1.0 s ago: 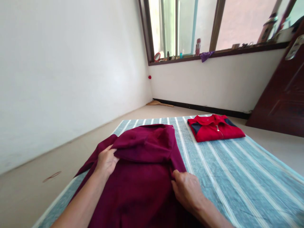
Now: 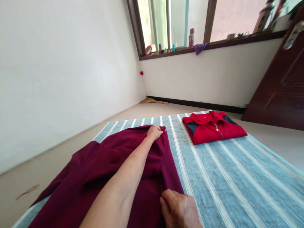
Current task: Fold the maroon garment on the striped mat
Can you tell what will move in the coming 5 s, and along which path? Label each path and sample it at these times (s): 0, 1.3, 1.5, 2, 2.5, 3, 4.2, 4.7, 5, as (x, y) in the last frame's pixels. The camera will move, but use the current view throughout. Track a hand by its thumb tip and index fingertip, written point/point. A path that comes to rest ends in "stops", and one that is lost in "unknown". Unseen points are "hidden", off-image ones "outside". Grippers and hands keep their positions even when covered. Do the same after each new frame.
maroon sweatshirt: (128, 181) (125, 174) (123, 176) (127, 182) (117, 211) (113, 214) (115, 210) stops
right hand: (165, 198)/(166, 208) (164, 199)/(166, 209) (165, 199)/(166, 210) (167, 196)/(167, 208) (172, 189)/(171, 182) (176, 187)/(172, 191) (173, 187)/(172, 188) (174, 188)/(172, 180) (173, 188)/(171, 181)

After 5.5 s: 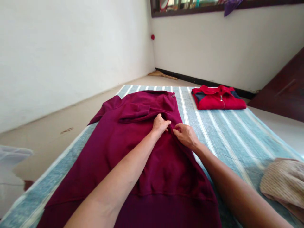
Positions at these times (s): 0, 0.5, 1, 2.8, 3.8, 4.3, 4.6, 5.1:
maroon sweatshirt: (135, 136) (135, 141) (131, 145) (131, 145) (131, 145) (128, 143) (130, 142) (129, 138)
left hand: (171, 123)/(166, 116) (171, 153)/(174, 147) (177, 167)/(182, 152) (163, 209)/(174, 197) (160, 170)/(162, 152) (168, 127)/(167, 128) (170, 119)/(168, 120) (161, 119)/(162, 118)
right hand: (175, 130)/(174, 131) (198, 184)/(198, 174) (187, 181)/(184, 172) (161, 181)/(165, 175) (161, 194)/(155, 188) (161, 191)/(154, 185) (161, 191)/(154, 184) (160, 193)/(152, 186)

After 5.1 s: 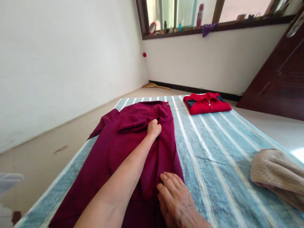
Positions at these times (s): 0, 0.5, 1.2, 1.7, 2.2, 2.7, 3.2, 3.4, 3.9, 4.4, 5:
left hand: (159, 127)/(160, 126) (166, 128)/(162, 131) (175, 142)/(176, 138) (173, 144)/(173, 136) (165, 142)/(159, 138) (169, 141)/(166, 140) (169, 141)/(169, 141) (169, 141)/(169, 141) (172, 142)/(172, 141) (169, 141)/(171, 141) (168, 140)/(166, 139)
right hand: (163, 194)/(155, 188) (163, 195)/(155, 189) (163, 196)/(156, 190) (163, 197)/(155, 194) (171, 156)/(167, 149) (170, 156)/(167, 146) (170, 156)/(168, 144) (170, 156)/(168, 145) (170, 156)/(167, 145) (168, 157)/(166, 146) (166, 158)/(165, 148)

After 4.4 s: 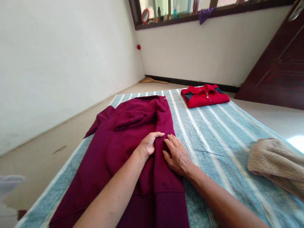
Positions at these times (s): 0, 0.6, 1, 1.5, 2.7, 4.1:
left hand: (165, 136)/(168, 135) (165, 135)/(162, 134) (161, 134)/(157, 135) (162, 146)/(156, 136) (165, 177)/(157, 152) (174, 193)/(173, 179)

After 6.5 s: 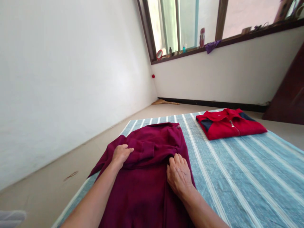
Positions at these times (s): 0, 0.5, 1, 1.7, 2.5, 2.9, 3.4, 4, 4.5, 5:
left hand: (132, 147)/(129, 150) (119, 157)/(113, 155) (120, 177)/(116, 172) (120, 182)/(118, 177) (164, 160)/(167, 158) (164, 155)/(165, 155) (168, 161)/(169, 163) (168, 159)/(172, 161) (173, 163)/(174, 153) (168, 154)/(169, 148)
right hand: (171, 165)/(169, 164) (171, 165)/(169, 164) (171, 165)/(170, 164) (172, 165)/(171, 165) (176, 162)/(172, 161) (176, 162)/(171, 161) (177, 161)/(172, 161) (178, 160)/(174, 156) (176, 159)/(171, 156) (175, 161)/(169, 157)

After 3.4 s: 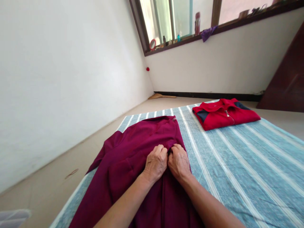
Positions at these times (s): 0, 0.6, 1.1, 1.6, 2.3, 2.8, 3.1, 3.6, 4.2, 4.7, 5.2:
maroon sweatshirt: (136, 174) (135, 174) (136, 174) (135, 174) (136, 172) (135, 173) (135, 172) (135, 170) (135, 167) (137, 163) (137, 164)
left hand: (165, 153)/(166, 155) (165, 152)/(168, 153) (170, 155)/(171, 146) (165, 147)/(165, 141) (144, 144)/(135, 151) (126, 165)/(125, 166) (116, 160)/(120, 155) (115, 167)/(118, 166) (126, 158)/(121, 157) (175, 125)/(173, 121) (175, 125)/(173, 121)

